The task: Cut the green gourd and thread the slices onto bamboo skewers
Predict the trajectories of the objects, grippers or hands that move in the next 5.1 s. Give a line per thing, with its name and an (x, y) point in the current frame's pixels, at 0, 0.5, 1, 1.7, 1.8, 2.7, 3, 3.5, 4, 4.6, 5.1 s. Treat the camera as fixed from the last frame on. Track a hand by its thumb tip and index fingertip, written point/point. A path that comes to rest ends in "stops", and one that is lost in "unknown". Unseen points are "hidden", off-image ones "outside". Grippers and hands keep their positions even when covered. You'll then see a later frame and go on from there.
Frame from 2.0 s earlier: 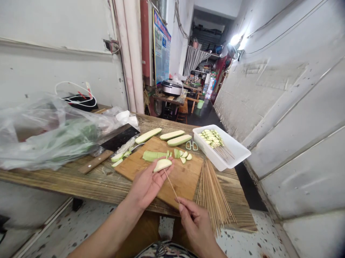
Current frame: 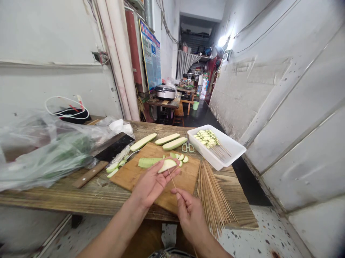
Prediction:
bamboo skewer: (175, 187) (175, 188) (175, 188) (175, 186) (174, 190) (195, 192) (194, 194) (169, 190) (166, 193) stops
half-moon gourd slice: (167, 166) (168, 167) (170, 168) (173, 175) (170, 175) (193, 183) (191, 188) (173, 198) (171, 202) stops
half-moon gourd slice: hidden hidden hidden hidden hidden (166, 162) (169, 157) (155, 166) (155, 168) (158, 167) (160, 167)
left hand: (165, 161)/(173, 158) (166, 162)/(172, 160) (168, 163)/(174, 162) (172, 170)/(176, 168) (169, 171)/(172, 168) (166, 167)/(171, 158) (172, 165)/(171, 152) (155, 164)/(160, 161) (156, 163)/(159, 162) (158, 162)/(161, 161) (160, 162)/(161, 161)
right hand: (177, 194)/(169, 194) (176, 195)/(169, 196) (176, 194)/(167, 196) (175, 188)/(170, 197) (177, 194)/(170, 202) (195, 191)/(189, 195) (194, 196)/(187, 201) (175, 207)/(170, 215) (173, 210)/(169, 219) stops

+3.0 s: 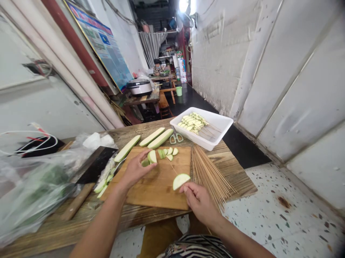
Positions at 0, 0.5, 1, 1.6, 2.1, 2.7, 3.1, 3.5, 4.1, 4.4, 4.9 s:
bamboo skewer: (185, 186) (157, 192) (155, 195) (156, 196) (157, 195) (153, 197) (153, 195) (153, 195) (155, 193) stops
half-moon gourd slice: (181, 181) (163, 199) (162, 203) (163, 204) (164, 203) (160, 206) (158, 204) (159, 205) (160, 202) (161, 201) (162, 200)
half-moon gourd slice: (153, 157) (138, 172) (139, 174) (142, 171) (144, 171) (142, 171) (143, 168) (143, 169) (145, 169) (146, 169) (147, 171)
left hand: (157, 163)/(154, 150) (137, 170)/(142, 165) (139, 168)/(142, 166) (142, 166)/(144, 164) (143, 165)/(144, 164) (142, 165)/(142, 164) (142, 164)/(142, 162) (141, 164)/(144, 161) (143, 164)/(146, 162) (145, 166)/(147, 162) (145, 168)/(149, 164)
right hand: (184, 188)/(179, 195) (166, 207)/(165, 216) (164, 211)/(164, 219) (165, 213)/(164, 221) (164, 212)/(164, 219) (161, 214)/(162, 222) (160, 214)/(158, 223) (159, 214)/(156, 222) (161, 210)/(157, 219) (164, 210)/(158, 218) (165, 207)/(159, 217)

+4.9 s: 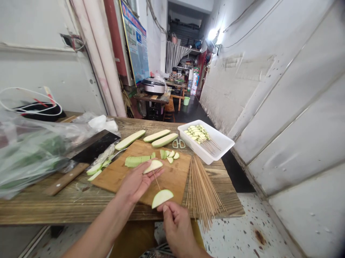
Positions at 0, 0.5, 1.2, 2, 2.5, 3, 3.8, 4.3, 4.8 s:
bamboo skewer: (159, 188) (158, 188) (160, 191) (162, 184) (158, 185) (158, 193) (161, 199) (163, 199) (165, 197)
half-moon gourd slice: (162, 197) (162, 198) (164, 201) (165, 193) (162, 194) (163, 201) (167, 209) (169, 210) (171, 208)
half-moon gourd slice: (153, 166) (151, 166) (154, 169) (163, 173) (158, 175) (154, 179) (144, 170) (147, 170) (149, 168)
left hand: (152, 163)/(156, 160) (148, 158)/(158, 157) (151, 163)/(160, 159) (163, 169)/(167, 164) (159, 171)/(162, 166) (156, 170)/(160, 166) (142, 160)/(150, 161) (145, 160)/(153, 160) (147, 159)/(154, 159)
right hand: (165, 205)/(155, 214) (165, 203)/(156, 214) (166, 209)/(157, 221) (167, 201)/(160, 214) (164, 201)/(156, 213) (166, 208)/(159, 219) (170, 219)/(164, 231) (173, 220)/(167, 230) (173, 217)/(168, 227)

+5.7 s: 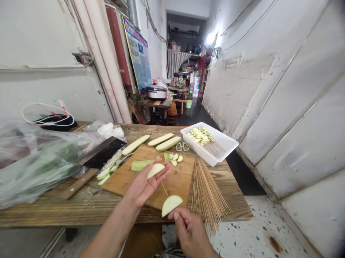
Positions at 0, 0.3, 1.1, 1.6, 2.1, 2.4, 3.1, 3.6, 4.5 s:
bamboo skewer: (167, 194) (168, 195) (168, 193) (168, 193) (169, 194) (169, 193) (166, 195) (168, 196) (177, 189)
half-moon gourd slice: (171, 205) (172, 206) (172, 203) (173, 203) (173, 203) (173, 202) (171, 204) (173, 206) (179, 194)
half-moon gourd slice: (156, 170) (158, 170) (159, 170) (160, 171) (162, 172) (159, 171) (158, 173) (161, 175) (175, 183)
left hand: (156, 164)/(162, 161) (158, 165)/(164, 163) (161, 164)/(168, 162) (161, 165)/(168, 164) (163, 165)/(169, 165) (156, 163)/(168, 163) (157, 167)/(165, 166) (161, 168)/(167, 168) (174, 176)/(182, 174)
right hand: (175, 213)/(169, 223) (175, 214)/(168, 224) (175, 213)/(168, 221) (176, 213)/(168, 221) (175, 212)/(168, 221) (176, 211)/(169, 219) (175, 214)/(168, 225) (177, 216)/(169, 226) (182, 204)/(176, 213)

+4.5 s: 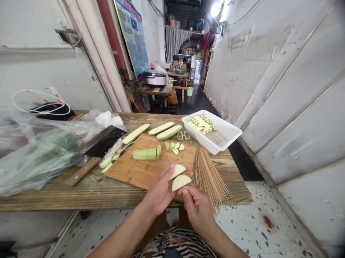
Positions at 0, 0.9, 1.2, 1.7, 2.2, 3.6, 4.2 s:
bamboo skewer: (180, 177) (193, 170) (194, 172) (167, 165) (166, 173) (166, 172) (167, 170)
half-moon gourd slice: (181, 181) (194, 175) (196, 177) (179, 185) (177, 192) stops
half-moon gourd slice: (177, 171) (190, 166) (192, 167) (172, 174) (171, 180) (171, 179) (172, 178)
half-moon gourd slice: hidden (159, 150) (164, 146) (156, 149) (155, 157) (156, 155) (160, 156)
left hand: (176, 165)/(184, 162) (161, 153)/(162, 142) (167, 153)/(168, 138) (151, 148)/(162, 143) (151, 152)/(162, 150) (154, 151)/(161, 147) (159, 152)/(167, 149)
right hand: (185, 190)/(179, 199) (197, 181)/(192, 188) (199, 184)/(194, 191) (182, 193)/(177, 201) (180, 200)/(176, 209) stops

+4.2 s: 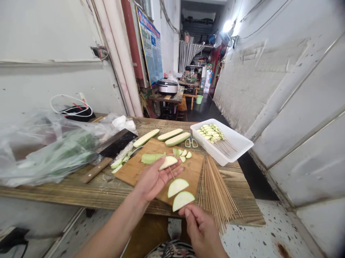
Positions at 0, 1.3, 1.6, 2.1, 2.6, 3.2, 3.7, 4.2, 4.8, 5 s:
left hand: (167, 158)/(175, 156) (166, 157)/(176, 154) (169, 159)/(176, 155) (165, 158)/(172, 155) (166, 158)/(174, 155) (170, 162)/(171, 152) (163, 157)/(169, 151) (166, 161)/(172, 153) (168, 162)/(175, 156) (169, 162)/(176, 157)

